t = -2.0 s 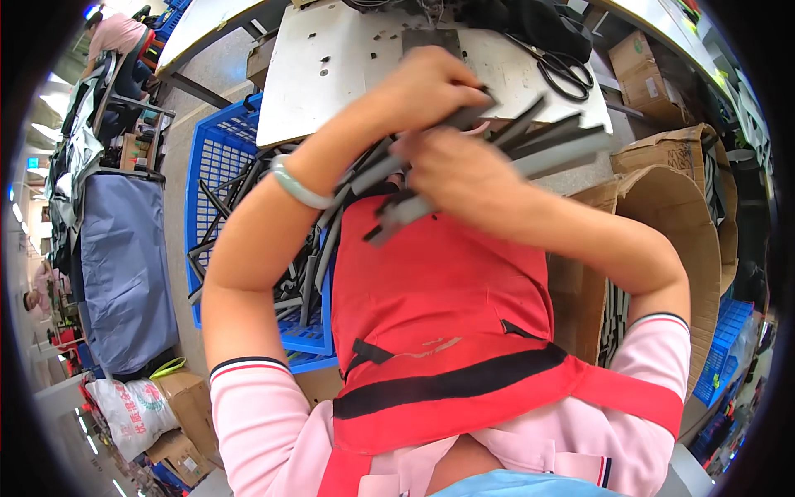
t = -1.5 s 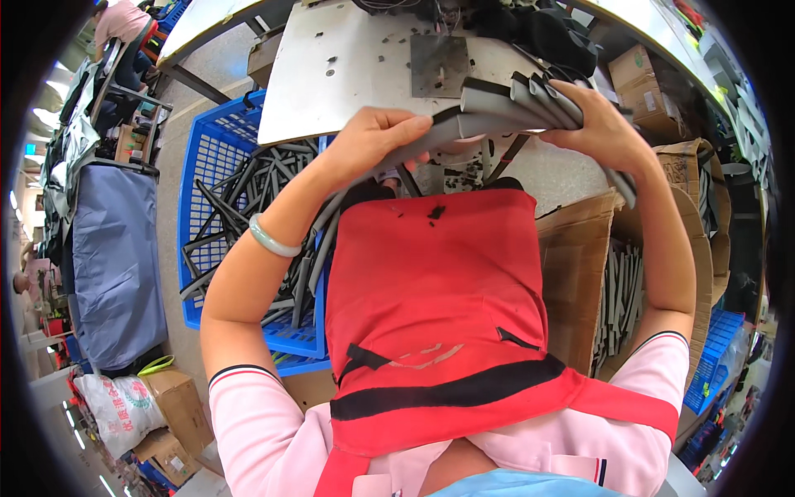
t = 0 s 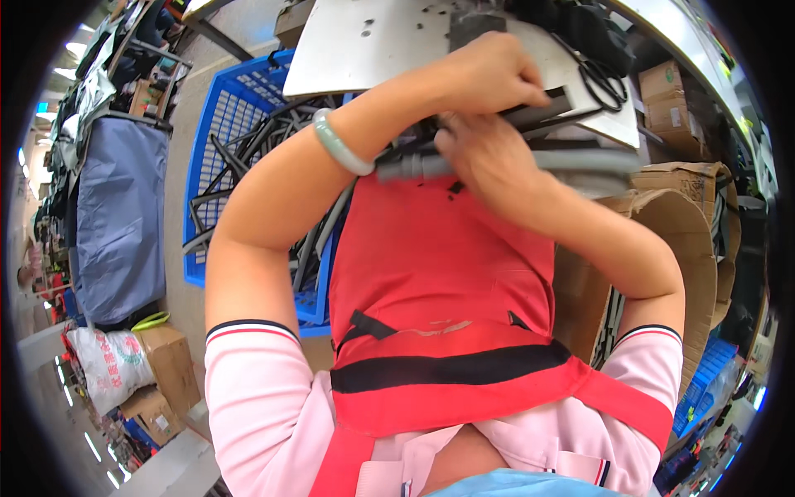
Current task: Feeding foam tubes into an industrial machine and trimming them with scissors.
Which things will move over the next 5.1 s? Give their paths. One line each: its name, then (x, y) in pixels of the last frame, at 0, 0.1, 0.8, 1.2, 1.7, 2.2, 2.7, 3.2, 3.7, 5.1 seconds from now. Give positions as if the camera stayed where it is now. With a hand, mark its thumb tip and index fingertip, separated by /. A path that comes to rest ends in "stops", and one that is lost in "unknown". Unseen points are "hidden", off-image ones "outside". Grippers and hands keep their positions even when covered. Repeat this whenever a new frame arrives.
bundle of grey foam tubes: (522, 162) (522, 143) (610, 69) (613, 61) (702, 276) (606, 309) hidden hidden hidden hidden
bundle of grey foam tubes: hidden hidden hidden hidden hidden hidden hidden (578, 250) (603, 270) (566, 64)
chain of linked grey foam tubes: (478, 121) (440, 120) (395, 47) (446, 26) (340, 48) (316, 54) (570, 309) (400, 212) hidden (417, 34)
left hand: (540, 99)/(527, 89) (512, 76)/(509, 75) (486, 33)/(477, 36) (484, 13)/(484, 17) (340, 38)/(339, 47) (320, 44)/(321, 54) (567, 307)/(574, 297) (487, 246)/(486, 242) (614, 266)/(606, 267) (445, 15)/(440, 16)
right hand: (461, 150)/(461, 142) (495, 140)/(487, 126) (599, 83)/(600, 65) (596, 67)/(596, 51) (686, 263)/(697, 247) (624, 299)/(631, 288) (491, 299)/(482, 291) (602, 243)/(590, 226) (572, 269)/(583, 230) (541, 68)/(541, 48)

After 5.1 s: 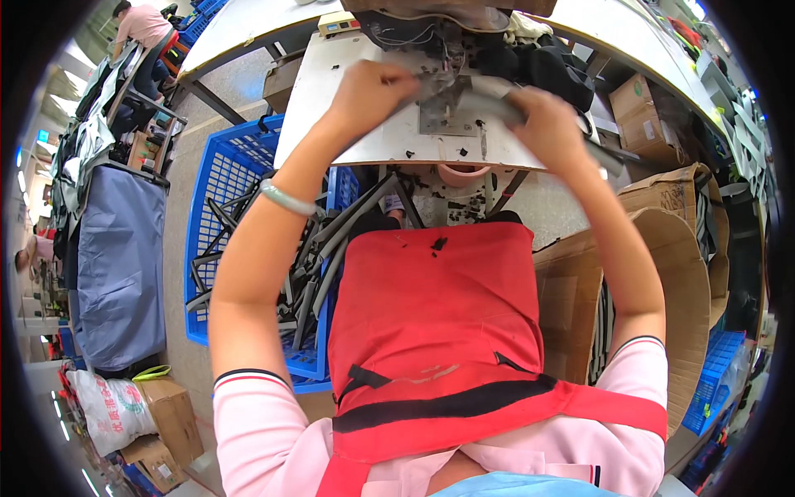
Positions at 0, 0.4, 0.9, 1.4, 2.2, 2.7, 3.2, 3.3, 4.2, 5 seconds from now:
bundle of grey foam tubes: (528, 114) (494, 195) (530, 119) (521, 98) (517, 107) (467, 213) (543, 131) (543, 120) (517, 146) (560, 115)
chain of linked grey foam tubes: (391, 106) (388, 201) (370, 127) (384, 107) (389, 114) (461, 177) (393, 141) (392, 127) (383, 155) (402, 114)
left hand: (415, 85)/(411, 86) (464, 141)/(456, 158) (443, 112)/(437, 107) (438, 89)/(432, 89) (433, 91)/(429, 88) (504, 140)/(494, 137) (442, 132)/(435, 144) (438, 117)/(433, 113) (431, 102)/(424, 102) (448, 100)/(444, 101)
right hand: (505, 124)/(504, 103) (448, 222)/(441, 203) (496, 148)/(513, 106) (490, 121)/(507, 80) (494, 117)/(508, 89) (407, 232)/(406, 222) (513, 143)/(525, 106) (512, 134)/(526, 96) (493, 153)/(482, 122) (535, 124)/(545, 76)

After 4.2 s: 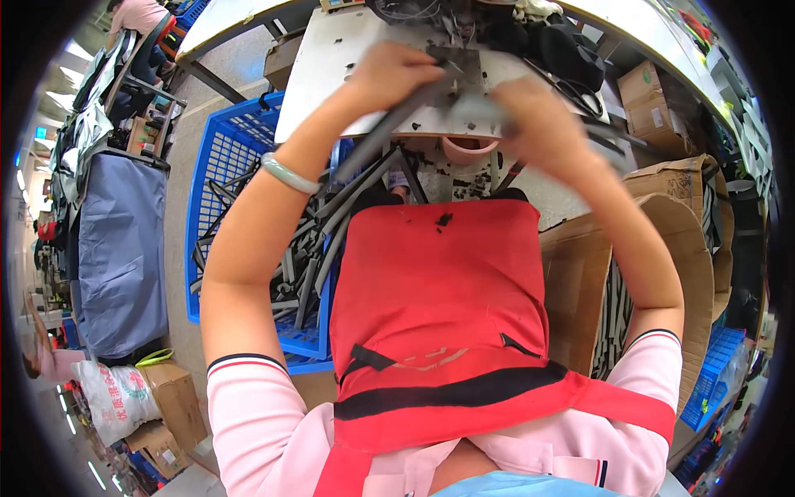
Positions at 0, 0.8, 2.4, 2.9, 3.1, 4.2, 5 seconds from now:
bundle of grey foam tubes: (528, 121) (572, 91) (584, 81) (520, 143) (566, 124) (564, 68) (508, 172)
chain of linked grey foam tubes: (388, 127) (408, 85) (382, 70) (381, 169) (394, 150) (405, 53) (488, 124)
left hand: (439, 73)/(431, 73) (457, 71)/(452, 73) (414, 39)/(417, 40) (436, 124)/(431, 144) (442, 123)/(443, 139) (431, 46)/(430, 45) (516, 104)/(505, 107)
right hand: (503, 127)/(492, 95) (547, 99)/(557, 51) (566, 95)/(569, 64) (485, 164)/(483, 142) (551, 148)/(557, 124) (539, 72)/(549, 63) (459, 174)/(452, 162)

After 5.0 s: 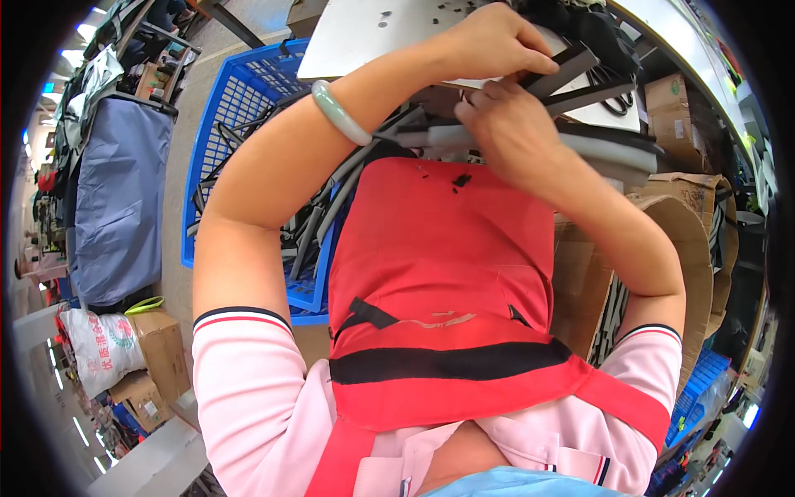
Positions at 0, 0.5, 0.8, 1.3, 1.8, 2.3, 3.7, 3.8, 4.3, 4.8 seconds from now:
bundle of grey foam tubes: (534, 139) (598, 110) (625, 93) (616, 75) (656, 127) (609, 301) hidden hidden hidden hidden
bundle of grey foam tubes: hidden hidden hidden hidden hidden hidden (522, 227) (541, 191) (575, 94) (590, 66)
chain of linked grey foam tubes: (522, 87) (421, 129) (441, 52) (458, 24) outside (382, 132) (341, 177) (343, 161) (355, 83) (390, 35)
left hand: (553, 72)/(539, 75) (466, 125)/(462, 125) (503, 49)/(494, 46) (491, 22)/(487, 23) outside (405, 94)/(406, 94) (482, 226)/(476, 229) (501, 187)/(483, 176) (485, 73)/(477, 69) (497, 30)/(490, 31)
right hand: (484, 133)/(479, 120) (586, 133)/(589, 111) (608, 101)/(614, 92) (596, 75)/(602, 71) (640, 102)/(645, 81) (603, 310)/(620, 296) (527, 238)/(531, 219) (532, 206)/(541, 188) (548, 99)/(551, 81) (550, 64)/(551, 42)

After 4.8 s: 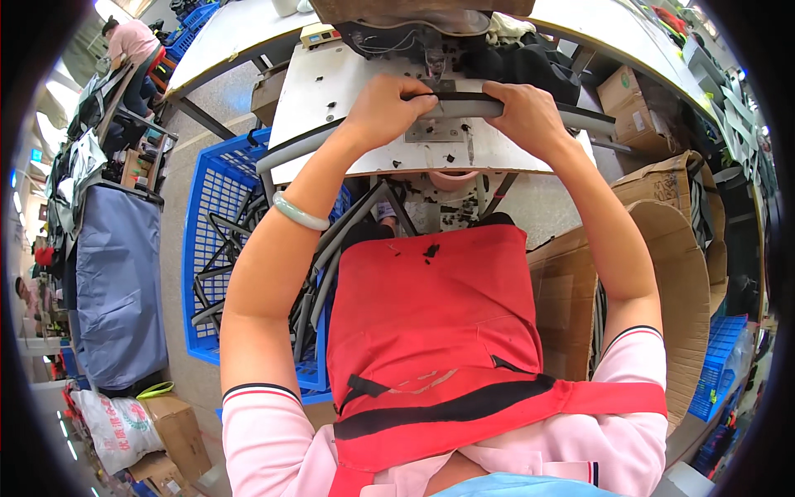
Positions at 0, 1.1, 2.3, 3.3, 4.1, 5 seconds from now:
bundle of grey foam tubes: (528, 109) (512, 171) (519, 67) (520, 110) (508, 80) (526, 123)
chain of linked grey foam tubes: (335, 132) (367, 204) (356, 108) (360, 132) (390, 93) (389, 150)
left hand: (432, 102)/(427, 102) (420, 166)/(414, 178) (392, 71)/(397, 76) (418, 110)/(412, 110) (417, 82)/(415, 83) (421, 130)/(418, 141)
right hand: (491, 118)/(487, 94) (466, 185)/(459, 154) (511, 77)/(516, 56) (501, 132)/(508, 85) (489, 97)/(501, 54) (512, 142)/(520, 100)

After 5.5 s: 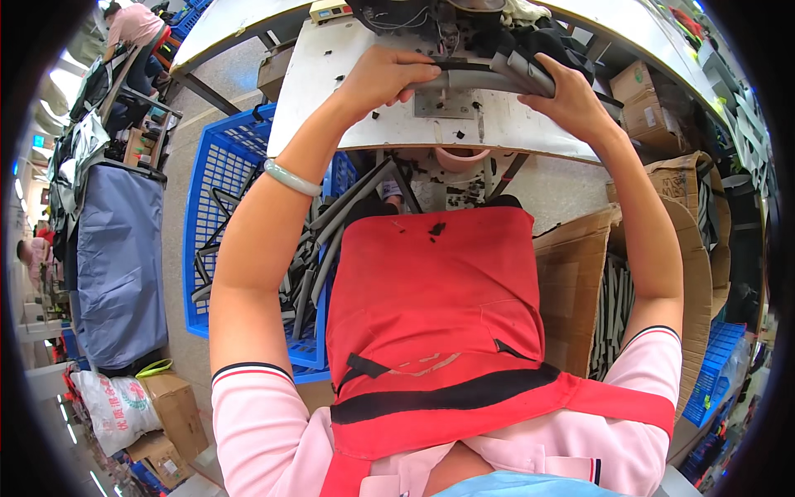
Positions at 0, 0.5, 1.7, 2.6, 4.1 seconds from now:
bundle of grey foam tubes: (540, 82) (543, 73) (561, 146) (562, 89) hidden
chain of linked grey foam tubes: (404, 84) (416, 70) (438, 155) (404, 81) (353, 246)
left hand: (435, 74)/(430, 73) (435, 58)/(433, 57) (430, 153)/(434, 158) (436, 68)/(434, 69) (336, 308)/(308, 294)
right hand: (524, 99)/(536, 56) (515, 81)/(528, 41) (545, 152)/(545, 112) (534, 92)/(534, 63) (436, 287)/(422, 267)

